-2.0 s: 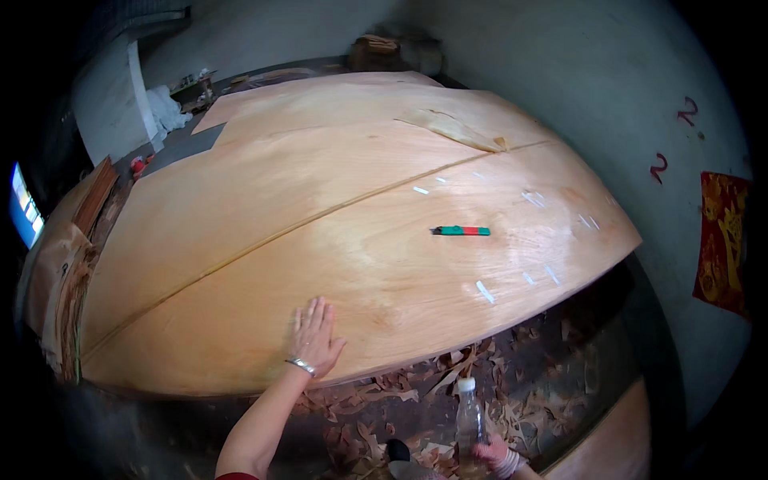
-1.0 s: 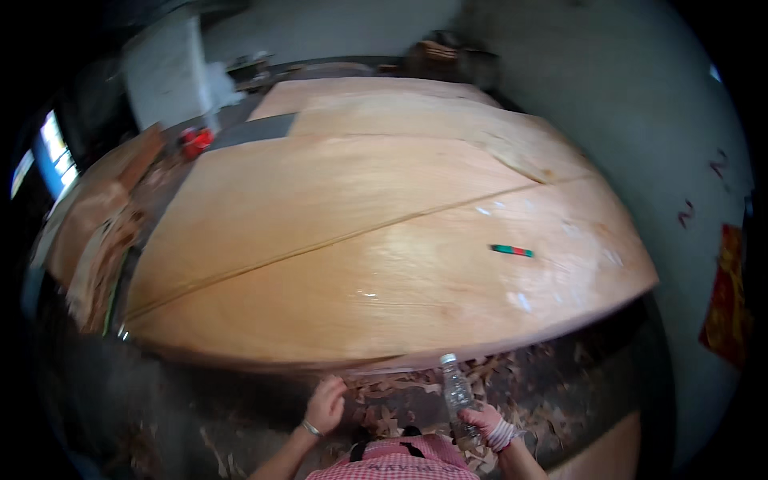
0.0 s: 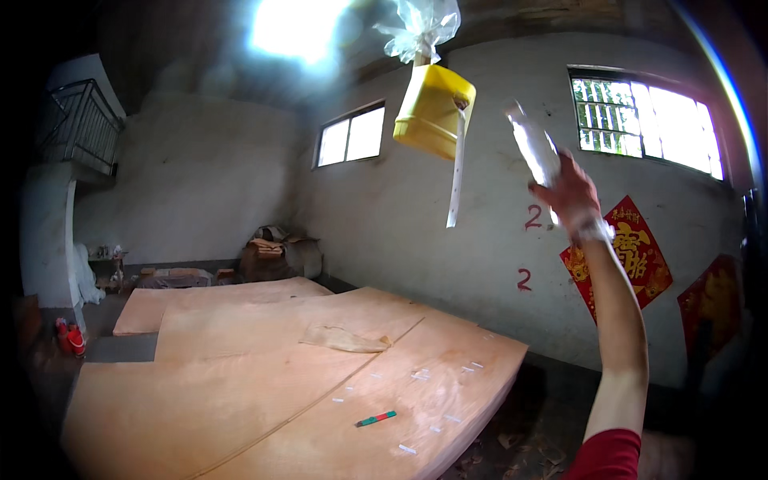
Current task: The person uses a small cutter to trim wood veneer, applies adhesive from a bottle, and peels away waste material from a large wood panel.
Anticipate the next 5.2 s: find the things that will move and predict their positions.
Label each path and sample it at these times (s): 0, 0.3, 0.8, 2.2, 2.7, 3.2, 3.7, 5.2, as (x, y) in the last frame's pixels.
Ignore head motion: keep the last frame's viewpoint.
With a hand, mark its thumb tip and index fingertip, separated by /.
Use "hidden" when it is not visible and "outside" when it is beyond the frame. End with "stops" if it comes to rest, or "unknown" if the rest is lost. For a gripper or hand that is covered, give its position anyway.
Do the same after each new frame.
clear plastic bottle: (538, 154) (494, 76) (506, 67) (507, 67) (510, 67) (505, 67) (522, 93) outside
left hand: outside outside outside/(283, 478) outside/(297, 473) outside/(301, 472) outside/(311, 472) (341, 472)/(329, 457) unknown
right hand: (540, 187)/(558, 154) (516, 88)/(509, 61) (504, 55)/(502, 46) (524, 68)/(514, 46) (524, 55)/(521, 48) (530, 69)/(516, 49) (534, 120)/(541, 102) outside

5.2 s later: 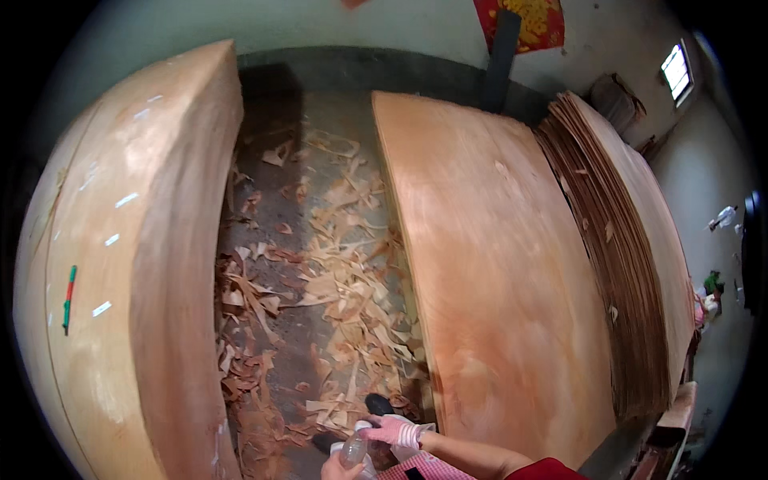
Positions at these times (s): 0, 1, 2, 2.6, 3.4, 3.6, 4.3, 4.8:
green and red utility knife: (70, 298) (70, 298) (70, 298) (73, 302) (60, 400) hidden hidden hidden
left hand: (365, 467)/(346, 453) outside outside outside outside outside outside outside
right hand: (360, 433)/(361, 426) (399, 372)/(402, 370) (112, 327)/(110, 295) (85, 294)/(82, 293) (63, 386)/(81, 384) unknown

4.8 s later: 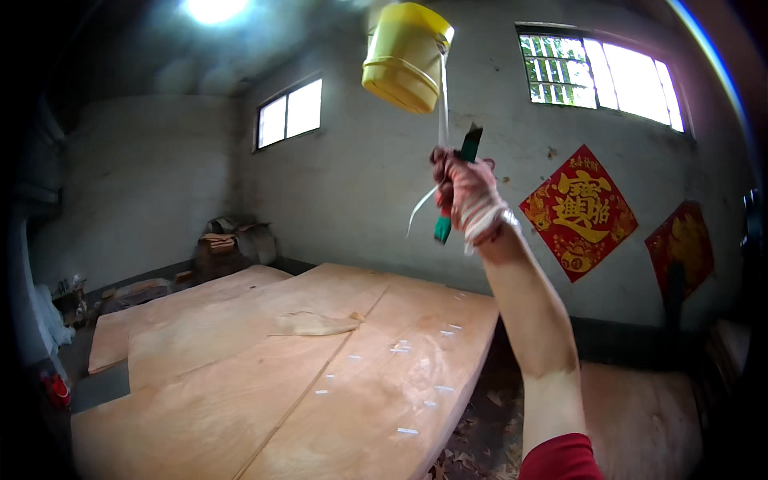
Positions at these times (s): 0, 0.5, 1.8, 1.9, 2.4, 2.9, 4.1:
green and red utility knife: (457, 184) (467, 332) hidden hidden hidden hidden hidden
long white paper tape strip: (442, 150) (442, 205) (471, 254) (417, 265) stops
left hand: outside outside/(364, 467) unknown
right hand: (439, 157)/(437, 161) (452, 315)/(444, 312) unknown

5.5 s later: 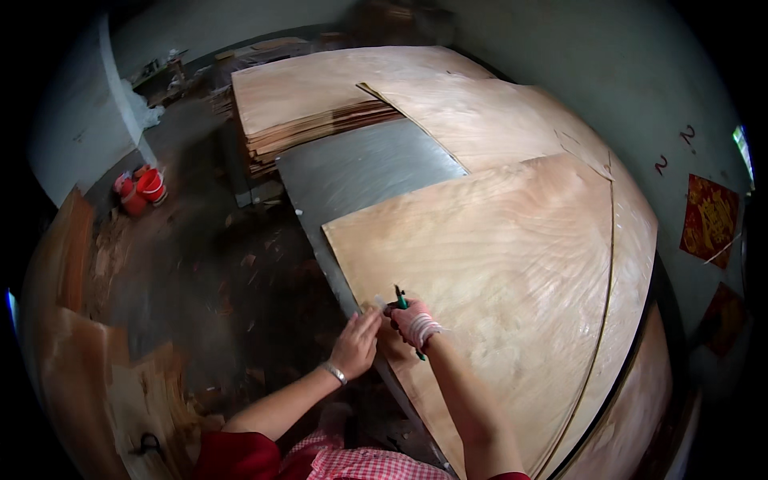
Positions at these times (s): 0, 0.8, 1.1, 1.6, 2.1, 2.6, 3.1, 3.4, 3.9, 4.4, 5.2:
green and red utility knife: (409, 322) (517, 396) (488, 418) (542, 468) (482, 473) (488, 464) outside outside outside outside hidden
long thin bamboo stick: (610, 282) (610, 282) (610, 282) (637, 311) (627, 310) (632, 298) (659, 394) (646, 427) (624, 467) hidden hidden
large wood veneer sheet: (540, 264) (540, 264) (540, 264) (540, 264) (547, 278) (541, 269) (561, 320) (573, 338) (584, 361) (614, 421) (623, 470)
small torn veneer scrap: (584, 150) (584, 150) (584, 150) (584, 150) (584, 150) (595, 105) (591, 147) (591, 147) (591, 147) hidden hidden
left hand: (375, 340)/(380, 318) (369, 328)/(375, 302) (368, 329)/(375, 302) (355, 271)/(354, 249) (338, 244)/(322, 223) (371, 258)/(370, 253) (537, 434)/(537, 431) (562, 475)/(562, 470) outside outside outside
right hand: (389, 310)/(388, 312) (507, 380)/(503, 391) (480, 412)/(483, 422) (540, 466)/(546, 466) (480, 465)/(484, 467) (484, 457)/(489, 458) outside/(485, 475) outside/(493, 476) (528, 475)/(525, 476) outside unknown

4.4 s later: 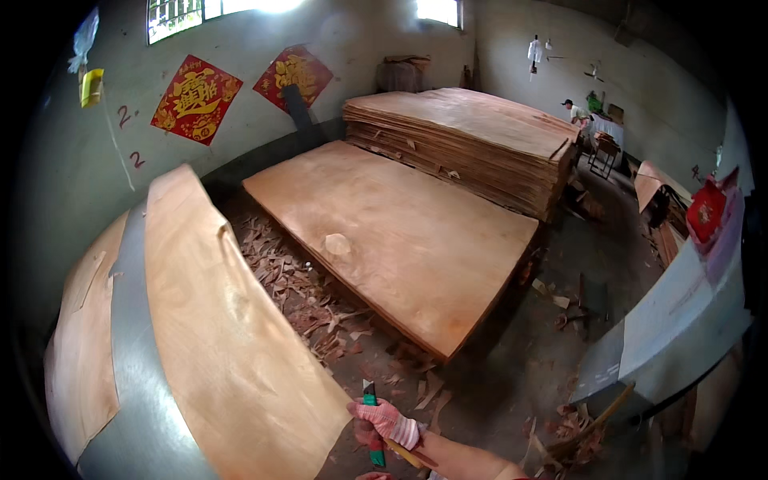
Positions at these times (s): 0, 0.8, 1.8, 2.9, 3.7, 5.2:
green and red utility knife: (373, 422) (526, 256) (531, 212) (532, 248) (537, 248) (564, 229)
long thin bamboo stick: (402, 450) hidden hidden hidden hidden (492, 185)
large wood veneer sheet: (222, 330) (405, 191) (437, 181) (437, 237) (445, 257) (454, 214)
left hand: (382, 475)/(387, 473) (357, 376)/(360, 371) (435, 319)/(433, 315) (461, 347)/(463, 348) (464, 358)/(468, 360) (471, 347)/(470, 362)
right hand: (354, 403)/(358, 413) (513, 249)/(518, 253) (527, 214)/(528, 213) (529, 250)/(530, 247) (532, 251)/(534, 250) (558, 228)/(560, 231)

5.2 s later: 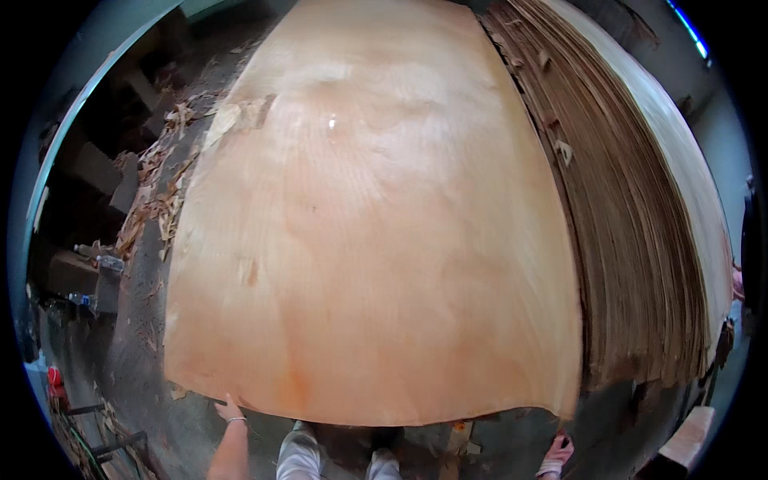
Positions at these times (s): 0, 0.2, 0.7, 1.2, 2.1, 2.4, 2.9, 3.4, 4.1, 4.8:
green and red utility knife: (563, 444) (533, 437) (480, 339) (462, 354) outside hidden hidden hidden hidden hidden
long thin bamboo stick: (564, 228) (539, 187) (450, 150) (439, 139) (438, 227) (414, 239) (343, 248) (424, 265) (428, 264) (330, 408)
left hand: (225, 391)/(218, 397) (237, 387)/(248, 386) (247, 387)/(252, 389) (254, 414)/(253, 412) (411, 371)/(401, 357) (415, 360)/(411, 362) (375, 384)/(377, 391) (427, 466)/(424, 472) (442, 439)/(441, 445) (361, 438)/(369, 450)
right hand: (559, 433)/(558, 435) (526, 427)/(525, 430) (469, 328)/(473, 338) (455, 340)/(457, 353) (417, 479)/outside outside outside outside outside outside

